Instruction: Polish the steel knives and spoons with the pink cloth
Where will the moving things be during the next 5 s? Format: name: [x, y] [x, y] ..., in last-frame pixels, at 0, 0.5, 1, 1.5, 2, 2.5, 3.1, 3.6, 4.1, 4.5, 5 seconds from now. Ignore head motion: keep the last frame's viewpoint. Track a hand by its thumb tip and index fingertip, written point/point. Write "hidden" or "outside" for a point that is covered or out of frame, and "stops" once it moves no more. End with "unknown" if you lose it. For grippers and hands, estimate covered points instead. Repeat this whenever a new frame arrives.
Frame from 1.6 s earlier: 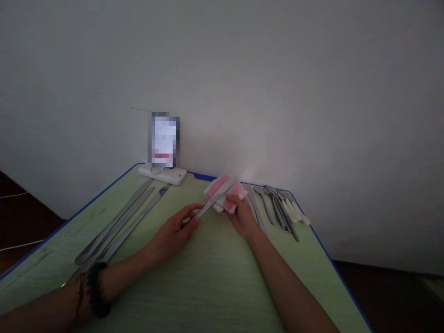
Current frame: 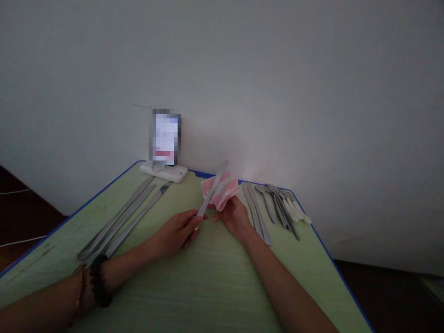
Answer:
steel table knife: [209, 198] [218, 213] [213, 210] [205, 207] [208, 208] [204, 208] [207, 201] [217, 200] [216, 197] [225, 193] [214, 208]
pink and white cloth: [221, 191] [228, 195] [215, 192] [202, 188] [209, 188] [211, 190] [217, 196] [213, 203] [209, 205] [208, 208] [216, 202]
left hand: [205, 217]/[204, 226] [208, 235]/[209, 242] [209, 231]/[206, 237] [206, 227]/[203, 231] [206, 230]/[204, 234] [205, 223]/[203, 230] [204, 219]/[204, 225] [204, 219]/[201, 232] [205, 226]/[203, 231] [206, 219]/[198, 235] [206, 226]/[196, 242]

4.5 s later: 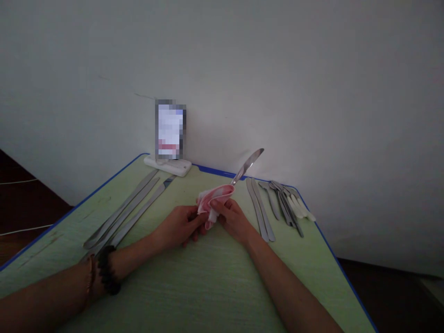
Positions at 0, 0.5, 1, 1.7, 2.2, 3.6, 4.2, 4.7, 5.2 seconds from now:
steel table knife: [230, 188] [219, 203] [217, 203] [209, 213] [212, 217] [201, 214] [203, 219] [209, 208] [213, 216]
pink and white cloth: [213, 203] [221, 197] [215, 199] [219, 197] [221, 197] [214, 202] [221, 198] [223, 197] [235, 192]
left hand: [211, 213]/[203, 228] [211, 221]/[201, 235] [209, 215]/[203, 230] [210, 218]/[209, 229] [211, 216]/[208, 236] [205, 208]/[196, 231] [210, 218]/[194, 243] [208, 212]/[199, 230] [209, 224]/[199, 243]
right hand: [211, 202]/[206, 210] [225, 187]/[218, 192] [215, 194]/[212, 199] [219, 190]/[215, 195] [224, 187]/[216, 190] [215, 195]/[211, 199] [221, 190]/[215, 193] [224, 189]/[217, 192] [236, 182]/[232, 184]

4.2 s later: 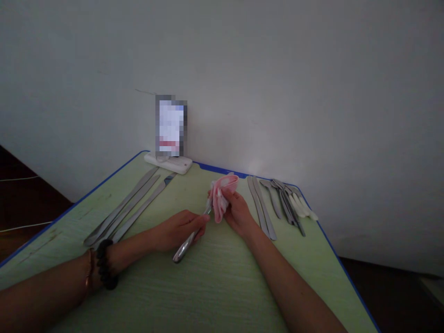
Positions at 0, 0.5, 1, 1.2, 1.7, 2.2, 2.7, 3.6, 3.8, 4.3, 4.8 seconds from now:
steel table knife: [204, 216] [210, 205] [214, 213] [214, 213] [211, 213] [213, 200] [218, 194] [221, 201] [222, 203] [226, 205] [223, 207]
pink and white cloth: [222, 195] [224, 194] [237, 189] [238, 189] [225, 195] [228, 191] [233, 185] [235, 188] [235, 188] [235, 188] [230, 189]
left hand: [211, 215]/[195, 240] [209, 209]/[200, 227] [211, 221]/[201, 239] [210, 219]/[200, 239] [209, 224]/[204, 232] [208, 208]/[209, 204] [209, 210]/[213, 200] [212, 207]/[213, 199] [213, 216]/[216, 204] [217, 244]/[221, 239] [216, 246]/[218, 249]
right hand: [222, 187]/[216, 190] [225, 186]/[219, 189] [238, 179]/[233, 181] [237, 181]/[232, 184] [224, 187]/[218, 194] [228, 183]/[224, 188] [237, 174]/[228, 178] [239, 178]/[232, 180] [237, 178]/[231, 181] [237, 178]/[230, 181] [231, 179]/[224, 186]

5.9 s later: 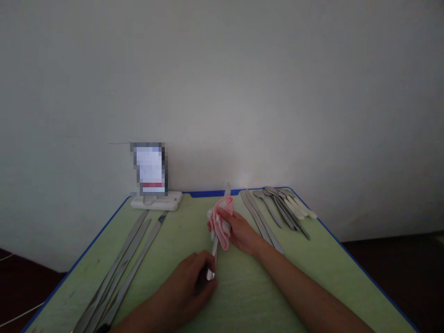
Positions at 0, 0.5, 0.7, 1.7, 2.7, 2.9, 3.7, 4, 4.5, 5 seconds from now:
steel table knife: [218, 235] [219, 239] [218, 239] [218, 239] [218, 239] [218, 239] [215, 237] [217, 243] [222, 262] [221, 257]
pink and white cloth: [221, 220] [220, 221] [219, 219] [219, 219] [220, 220] [220, 220] [224, 216] [226, 214] [230, 213] [233, 212]
left hand: [210, 280]/[213, 275] [211, 287]/[223, 281] [212, 286]/[223, 283] [213, 287]/[224, 282] [210, 286]/[224, 275] [212, 286]/[221, 287] [206, 287]/[207, 288] [208, 291]/[213, 293] [210, 320]/[219, 315] [201, 310]/[218, 291]
right hand: [219, 208]/[212, 217] [218, 208]/[213, 217] [218, 208]/[212, 217] [217, 208]/[212, 219] [217, 209]/[212, 218] [216, 209]/[212, 218] [224, 203]/[218, 210] [225, 202]/[220, 210] [228, 199]/[225, 206] [231, 200]/[228, 204]

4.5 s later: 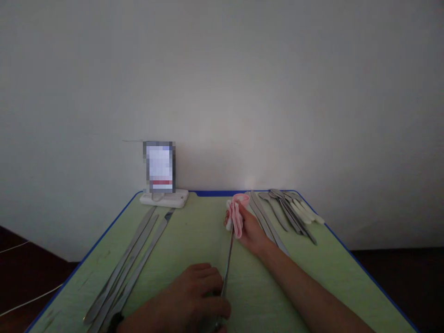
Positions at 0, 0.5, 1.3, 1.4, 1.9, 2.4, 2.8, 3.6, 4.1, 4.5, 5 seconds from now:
steel table knife: [228, 261] [228, 256] [222, 233] [220, 231] [218, 229] [216, 233] [223, 239] [222, 238] [222, 237] [215, 226] [220, 231]
pink and white cloth: [237, 213] [239, 213] [233, 219] [231, 219] [228, 217] [223, 222] [236, 212] [235, 212] [232, 215] [227, 217] [236, 212]
left hand: [216, 317]/[225, 312] [207, 306]/[225, 288] [214, 245]/[216, 249] [211, 242]/[216, 251] [216, 248]/[210, 260] [216, 251]/[213, 262] [217, 261]/[214, 270] [216, 263]/[212, 271] [216, 265]/[213, 272] [212, 243]/[216, 243] [209, 242]/[213, 233]
right hand: [235, 199]/[232, 206] [238, 200]/[235, 204] [234, 209]/[227, 212] [231, 210]/[224, 214] [229, 204]/[223, 210] [221, 214]/[218, 220] [236, 199]/[233, 203] [235, 199]/[231, 204] [231, 201]/[226, 208] [226, 206]/[222, 212] [236, 200]/[232, 201]

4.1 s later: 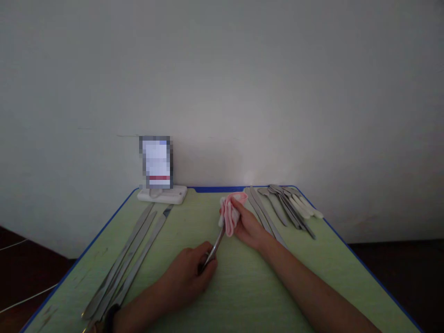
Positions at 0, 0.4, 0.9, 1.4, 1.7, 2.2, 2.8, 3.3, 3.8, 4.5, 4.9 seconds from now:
steel table knife: [221, 233] [215, 222] [220, 227] [221, 230] [219, 230] [220, 230] [216, 229] [217, 228] [219, 228] [217, 219] [214, 215]
left hand: [215, 260]/[213, 267] [212, 239]/[216, 238] [209, 238]/[212, 229] [215, 256]/[216, 231] [214, 255]/[216, 229] [213, 252]/[217, 232] [212, 248]/[214, 228] [213, 248]/[216, 229] [213, 246]/[215, 228] [206, 229]/[207, 224] [204, 226]/[205, 222]
right hand: [230, 197]/[225, 204] [226, 202]/[221, 208] [236, 196]/[232, 197] [232, 198]/[229, 200] [226, 202]/[223, 206] [230, 199]/[227, 202] [221, 209]/[220, 211] [222, 206]/[220, 208] [225, 203]/[222, 205] [231, 198]/[228, 200] [219, 215]/[218, 210]

